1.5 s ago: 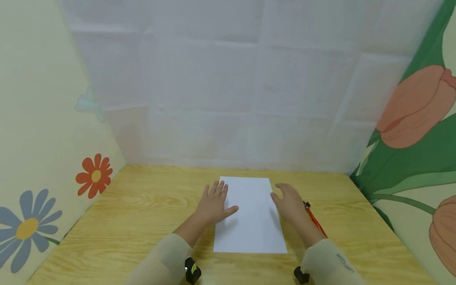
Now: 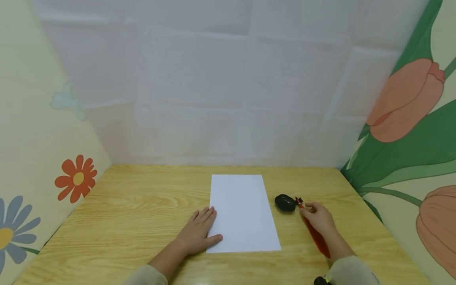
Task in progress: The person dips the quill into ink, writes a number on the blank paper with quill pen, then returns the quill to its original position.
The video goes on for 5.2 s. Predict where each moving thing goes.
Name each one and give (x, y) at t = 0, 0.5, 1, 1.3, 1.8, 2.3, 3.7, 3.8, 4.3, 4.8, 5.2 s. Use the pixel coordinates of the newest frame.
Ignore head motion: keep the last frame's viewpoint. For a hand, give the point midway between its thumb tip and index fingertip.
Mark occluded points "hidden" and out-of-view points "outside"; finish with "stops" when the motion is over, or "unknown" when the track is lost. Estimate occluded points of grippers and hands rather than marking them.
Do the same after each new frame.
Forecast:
red feather quill pen: (314, 230) (314, 230) (311, 225) (307, 223) (302, 221) (298, 214) (326, 196) (325, 196) (321, 200) (312, 196) (310, 196)
right hand: (295, 207) (294, 208) (295, 204) (293, 200) (291, 195) (293, 193) (290, 199) (289, 199) (285, 198) (281, 202) (280, 202)

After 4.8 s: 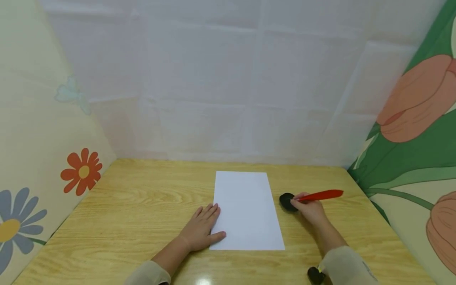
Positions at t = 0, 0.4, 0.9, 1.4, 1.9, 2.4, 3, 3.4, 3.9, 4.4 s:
red feather quill pen: (317, 196) (315, 196) (301, 190) (282, 183) (274, 182) (272, 180) (269, 179) stops
right hand: (285, 201) (284, 201) (268, 191) (252, 184) (246, 184) (245, 183) stops

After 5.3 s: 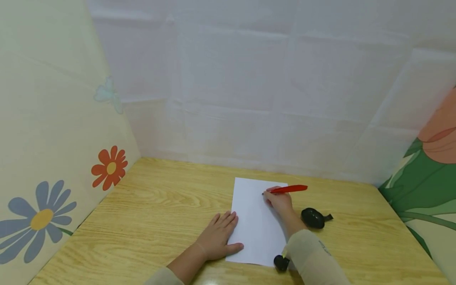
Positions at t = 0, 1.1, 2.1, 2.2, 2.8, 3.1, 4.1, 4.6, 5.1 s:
red feather quill pen: (285, 190) (283, 190) (281, 191) (281, 191) (279, 192) (279, 192) (277, 194) stops
right hand: (258, 193) (255, 194) (251, 195) (251, 195) (250, 196) (249, 196) (247, 199) (246, 201) (245, 202)

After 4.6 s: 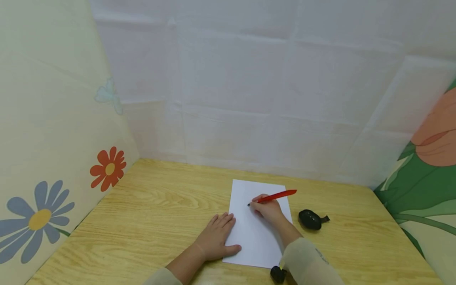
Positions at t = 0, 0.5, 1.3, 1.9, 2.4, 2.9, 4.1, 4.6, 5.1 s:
red feather quill pen: (274, 196) (274, 197) (274, 199) (273, 200) (273, 202) (273, 204) (274, 208) (275, 210) (276, 212)
right hand: (244, 202) (243, 204) (242, 206) (241, 209) (241, 210) (240, 212) (241, 218) (241, 220) (242, 223)

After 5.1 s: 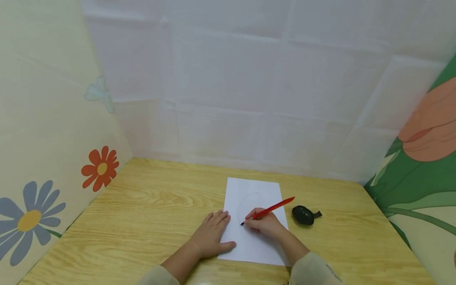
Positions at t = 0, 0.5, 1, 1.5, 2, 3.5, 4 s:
red feather quill pen: (270, 209) (272, 211) (273, 214) (275, 216) (278, 217) (287, 218) (288, 217)
right hand: (237, 221) (238, 223) (240, 226) (242, 228) (244, 229) (252, 229) (254, 227)

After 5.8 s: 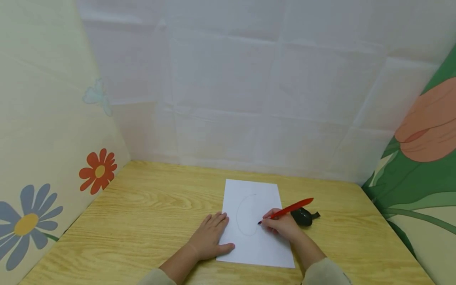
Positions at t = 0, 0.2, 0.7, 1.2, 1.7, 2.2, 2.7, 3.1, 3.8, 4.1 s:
red feather quill pen: (287, 210) (286, 210) (286, 209) (285, 207) (284, 205) (282, 203) (280, 202) (279, 202) (277, 200) (276, 200)
right hand: (255, 220) (254, 219) (253, 218) (253, 216) (253, 214) (251, 212) (250, 211) (249, 210) (246, 209) (245, 209)

